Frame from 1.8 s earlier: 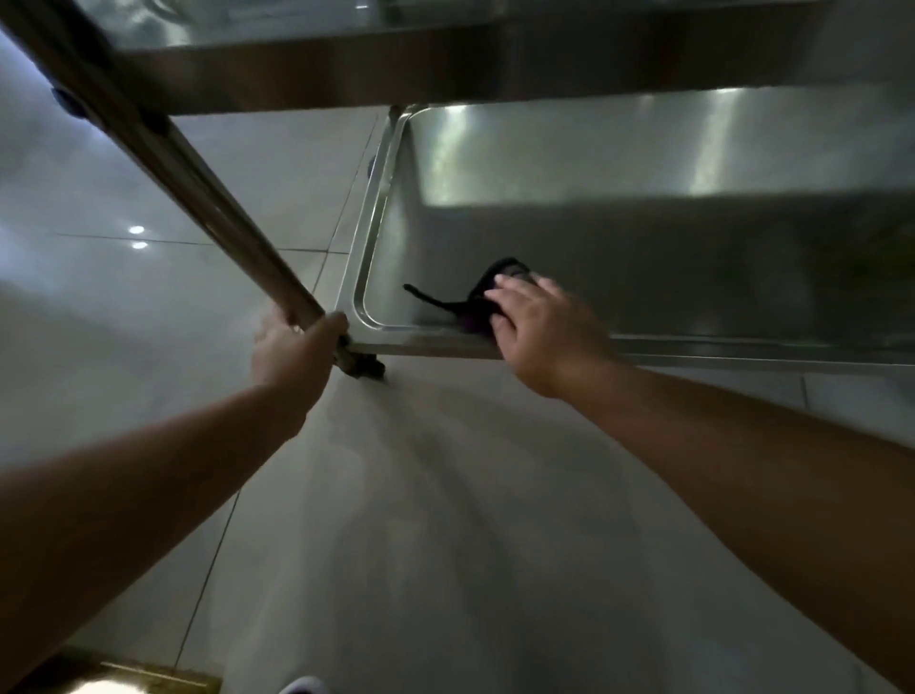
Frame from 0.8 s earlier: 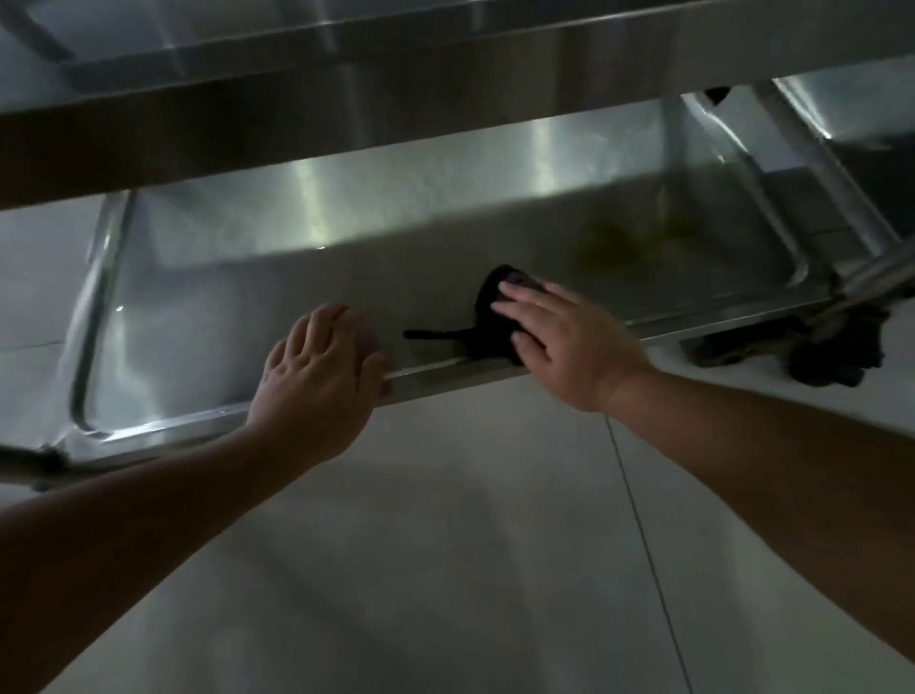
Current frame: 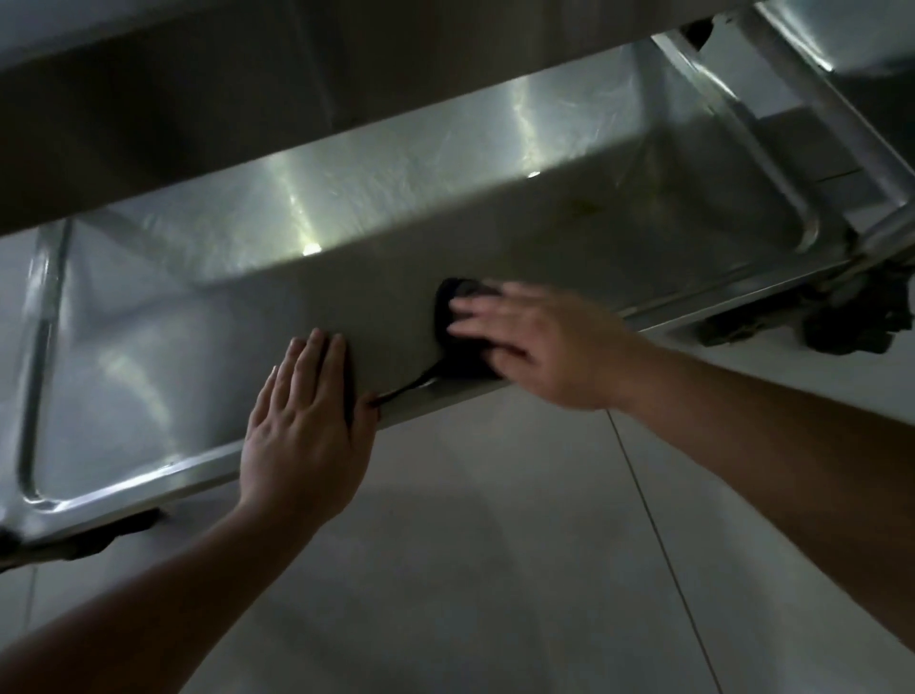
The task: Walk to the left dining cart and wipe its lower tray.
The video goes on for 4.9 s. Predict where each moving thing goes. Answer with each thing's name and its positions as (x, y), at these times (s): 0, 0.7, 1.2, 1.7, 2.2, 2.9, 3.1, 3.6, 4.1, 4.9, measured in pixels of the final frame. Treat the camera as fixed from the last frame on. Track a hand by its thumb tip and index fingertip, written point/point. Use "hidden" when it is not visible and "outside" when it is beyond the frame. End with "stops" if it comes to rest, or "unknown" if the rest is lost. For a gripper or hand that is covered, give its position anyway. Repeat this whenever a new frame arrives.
dark purple cleaning cloth with loop: (462, 326) (386, 292) (614, 123) (305, 252) (315, 213) (524, 181) (410, 243) (425, 312) (677, 219) (523, 300)
left hand: (365, 394)/(328, 340) (365, 389)/(333, 341) (367, 385)/(333, 335) (356, 387)/(330, 338) (188, 424)/(151, 377) (189, 427)/(149, 377) (186, 428)/(152, 377) (184, 427)/(147, 377) (181, 434)/(154, 377) (190, 430)/(165, 378)
right hand: (489, 354)/(456, 325) (395, 328)/(374, 299) (615, 145)/(651, 126) (307, 263)/(299, 241) (320, 230)/(337, 218) (524, 193)/(545, 182) (414, 261)/(432, 246) (443, 337)/(423, 303) (694, 222)/(697, 205) (528, 331)/(528, 296)

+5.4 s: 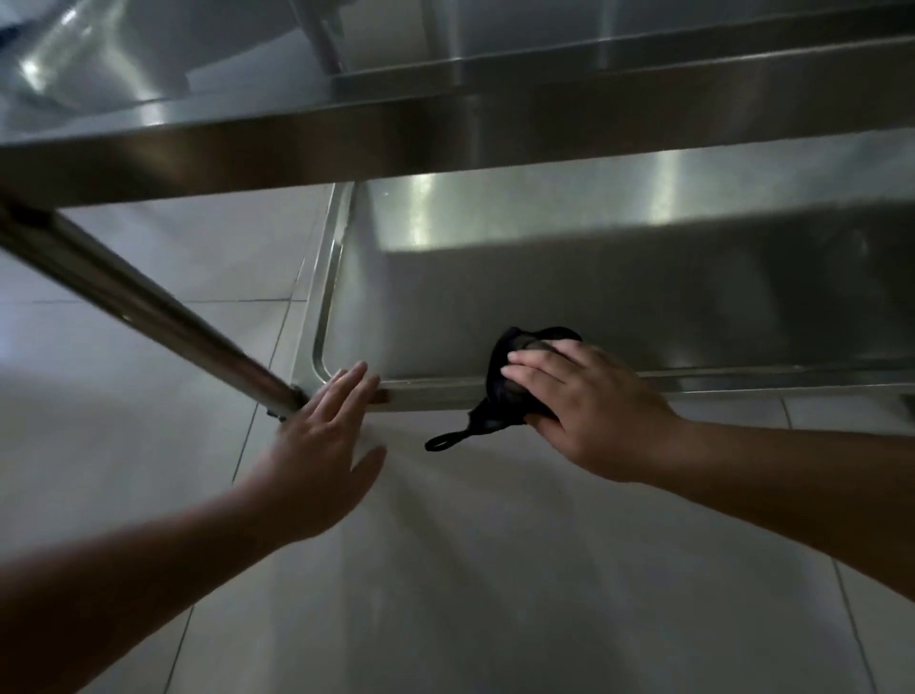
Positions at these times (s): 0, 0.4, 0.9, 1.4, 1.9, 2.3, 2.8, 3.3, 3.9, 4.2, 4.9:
dark purple cleaning cloth with loop: (518, 375) (328, 379) (315, 282) (316, 286) (328, 333) (399, 376) (540, 383) (573, 423) hidden hidden hidden
left hand: (386, 442)/(375, 366) (289, 517)/(272, 435) (266, 499)/(250, 429) (271, 477)/(253, 408) (319, 415)/(317, 405) (310, 415)/(310, 406) (310, 412)/(305, 404) (390, 615)/(354, 574) unknown
right hand: (527, 411)/(508, 366) (328, 407)/(315, 367) (317, 289)/(312, 268) (311, 300)/(311, 275) (323, 349)/(318, 314) (407, 418)/(397, 376) (549, 408)/(541, 370) (576, 442)/(575, 424) unknown

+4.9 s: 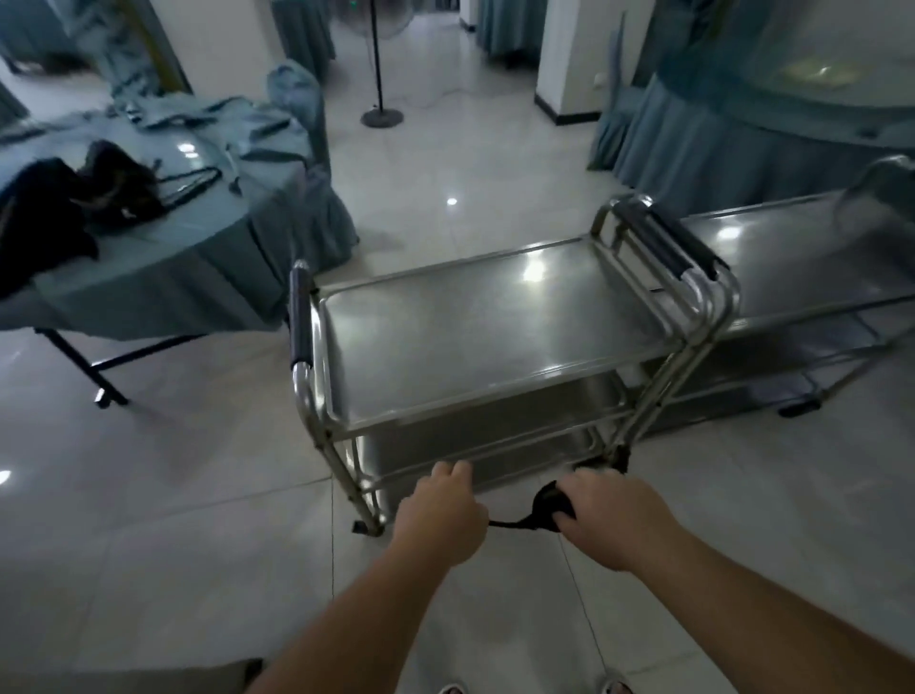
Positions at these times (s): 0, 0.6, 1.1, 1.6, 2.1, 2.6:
dark purple cleaning cloth with loop: (553, 504) outside outside (844, 317) (770, 245) (688, 247)
left hand: (476, 503)/(467, 470) (803, 459)/(780, 426) (828, 390)/(812, 362) (741, 286)/(731, 272) (689, 267)/(668, 261) (665, 289)/(634, 286)
right hand: (553, 503)/(563, 496) outside outside (850, 315)/(855, 330) (772, 242)/(781, 251) (700, 254)/(683, 245)

